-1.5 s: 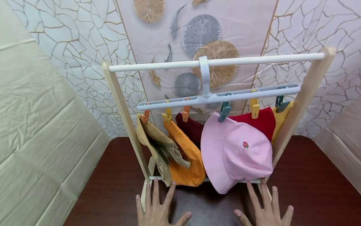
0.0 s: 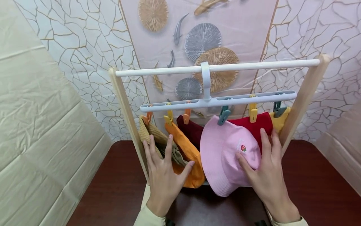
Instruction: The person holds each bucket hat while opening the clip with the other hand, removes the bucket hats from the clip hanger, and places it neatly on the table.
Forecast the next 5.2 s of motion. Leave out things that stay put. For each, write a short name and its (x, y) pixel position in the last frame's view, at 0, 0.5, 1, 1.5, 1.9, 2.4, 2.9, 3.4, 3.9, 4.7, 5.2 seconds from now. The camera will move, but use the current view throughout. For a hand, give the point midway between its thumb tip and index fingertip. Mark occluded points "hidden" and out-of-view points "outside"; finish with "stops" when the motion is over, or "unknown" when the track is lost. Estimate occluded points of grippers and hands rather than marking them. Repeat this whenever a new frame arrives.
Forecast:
light blue clip hanger: (207, 103) (197, 102) (188, 103) (180, 103) (169, 104) (169, 104) stops
yellow bucket hat: (279, 122) (269, 129) (257, 132) (244, 132) (237, 138) (237, 144) (231, 151) (233, 162) (233, 166) (234, 172) (245, 166)
khaki bucket hat: (158, 141) (150, 134) (143, 129) (132, 126) (148, 135) stops
red bucket hat: (259, 126) (242, 128) (231, 130) (220, 131) (211, 135) (211, 162) stops
pink strawberry bucket hat: (230, 156) (220, 155) (208, 153) (197, 153) (198, 154) (198, 158) (196, 159) (192, 171) stops
orange bucket hat: (189, 156) (181, 149) (174, 142) (161, 132) (163, 137) stops
left hand: (186, 148) (182, 139) (180, 136) (183, 135) (201, 140) (192, 140) (190, 139) (226, 140) (240, 131) (239, 129) (243, 151)
right hand: (252, 142) (241, 145) (223, 150) (212, 150) (225, 150) (251, 140) (237, 141) (241, 145) (242, 146) (245, 151) (256, 150)

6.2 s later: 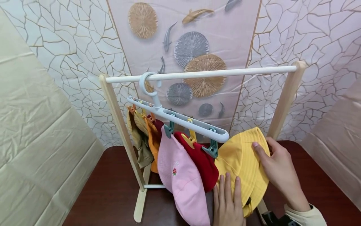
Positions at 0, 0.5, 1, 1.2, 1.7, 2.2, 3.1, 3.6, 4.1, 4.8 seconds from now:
yellow bucket hat: (243, 167) (240, 166) (231, 165) (230, 170) (225, 175) (230, 167) (229, 164) (227, 164) (232, 172) (232, 172)
pink strawberry bucket hat: (182, 177) (182, 177) (182, 177) (182, 177) (182, 177) (182, 177) (182, 177) (182, 177) (182, 177) (182, 167)
left hand: (241, 187) (239, 186) (229, 185) (231, 192) (233, 198) (231, 194) (236, 198) (246, 212) (215, 207) (184, 153)
right hand: (257, 142) (249, 139) (239, 136) (233, 138) (233, 148) (227, 173) (226, 171) (227, 167) (223, 160) (208, 127)

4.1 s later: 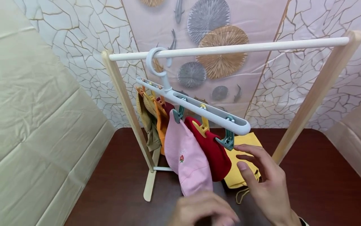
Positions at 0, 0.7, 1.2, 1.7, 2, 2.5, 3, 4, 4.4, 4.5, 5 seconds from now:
light blue clip hanger: (168, 93) (170, 93) (187, 92) (204, 91) (207, 88) (213, 88) (233, 91) (260, 88) stops
khaki bucket hat: (148, 121) (148, 121) (148, 121) (148, 121) (148, 121) (148, 121) (182, 149) (199, 147) (190, 149) (189, 150) (188, 152)
pink strawberry bucket hat: (188, 158) (196, 159) (206, 159) (271, 143) stops
left hand: (230, 205) (196, 142) (203, 136) (154, 98) (149, 93) (149, 101) (162, 114) (190, 127) (189, 133) (189, 134) (189, 138)
right hand: (240, 153) (227, 117) (259, 104) (285, 91) (269, 94) (258, 97) (236, 107) (224, 122) (198, 128) (195, 127) (191, 125)

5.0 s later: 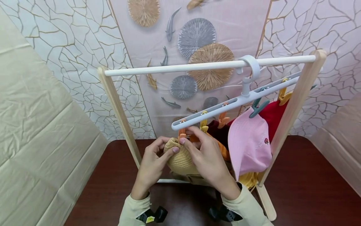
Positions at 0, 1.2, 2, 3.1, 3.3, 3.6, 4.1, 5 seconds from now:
khaki bucket hat: (182, 160) (177, 174) (175, 186) (170, 176) (170, 175) (169, 174) (171, 175) (176, 184)
left hand: (182, 146) (178, 154) (173, 166) (175, 166) (178, 168) (179, 167) (179, 168) (196, 115)
right hand: (183, 134) (191, 168) (190, 174) (188, 171) (187, 176) (186, 182) (191, 181) (259, 102)

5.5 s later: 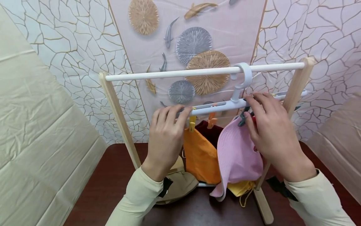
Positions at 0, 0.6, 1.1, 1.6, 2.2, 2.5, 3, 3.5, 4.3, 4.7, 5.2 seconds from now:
light blue clip hanger: (234, 104) (201, 104) (195, 106) (195, 104) (197, 106) (198, 107) (188, 106) (185, 107) (188, 107) (180, 106) (168, 106)
red bucket hat: (254, 121) (254, 121) (254, 121) (254, 121) (245, 130) (247, 136) (237, 144) (238, 151) (240, 160) (238, 160) (248, 157)
pink strawberry bucket hat: (239, 155) (239, 155) (239, 155) (239, 155) (239, 155) (239, 155) (206, 163) (216, 170) (191, 159) stops
orange bucket hat: (201, 157) (201, 157) (201, 157) (174, 139) (169, 147) (161, 132) stops
left hand: (190, 112) (158, 107) (153, 123) (172, 123) (158, 128) (190, 144) (189, 145) (218, 143) (235, 133) (228, 127) (216, 118)
right hand: (248, 105) (251, 103) (241, 106) (241, 110) (256, 122) (253, 132) (250, 132) (248, 145) (243, 148) (240, 152) (263, 151)

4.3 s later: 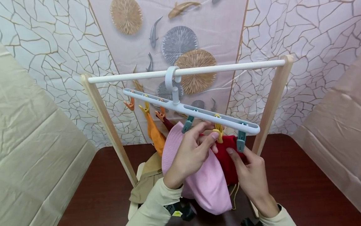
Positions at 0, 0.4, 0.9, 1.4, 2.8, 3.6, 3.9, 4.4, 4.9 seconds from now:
light blue clip hanger: (176, 107) (168, 106) (156, 107) (158, 108) stops
red bucket hat: (226, 158) (225, 157) (234, 153) (248, 147) (243, 178) (232, 188) (233, 189) (220, 185) (220, 185)
left hand: (223, 130) (215, 125) (204, 117) (225, 161) (236, 194) (237, 225) unknown
right hand: (231, 145) (228, 149) (250, 147) (270, 143) (265, 168) (268, 181) (261, 184) (243, 159) (221, 140)

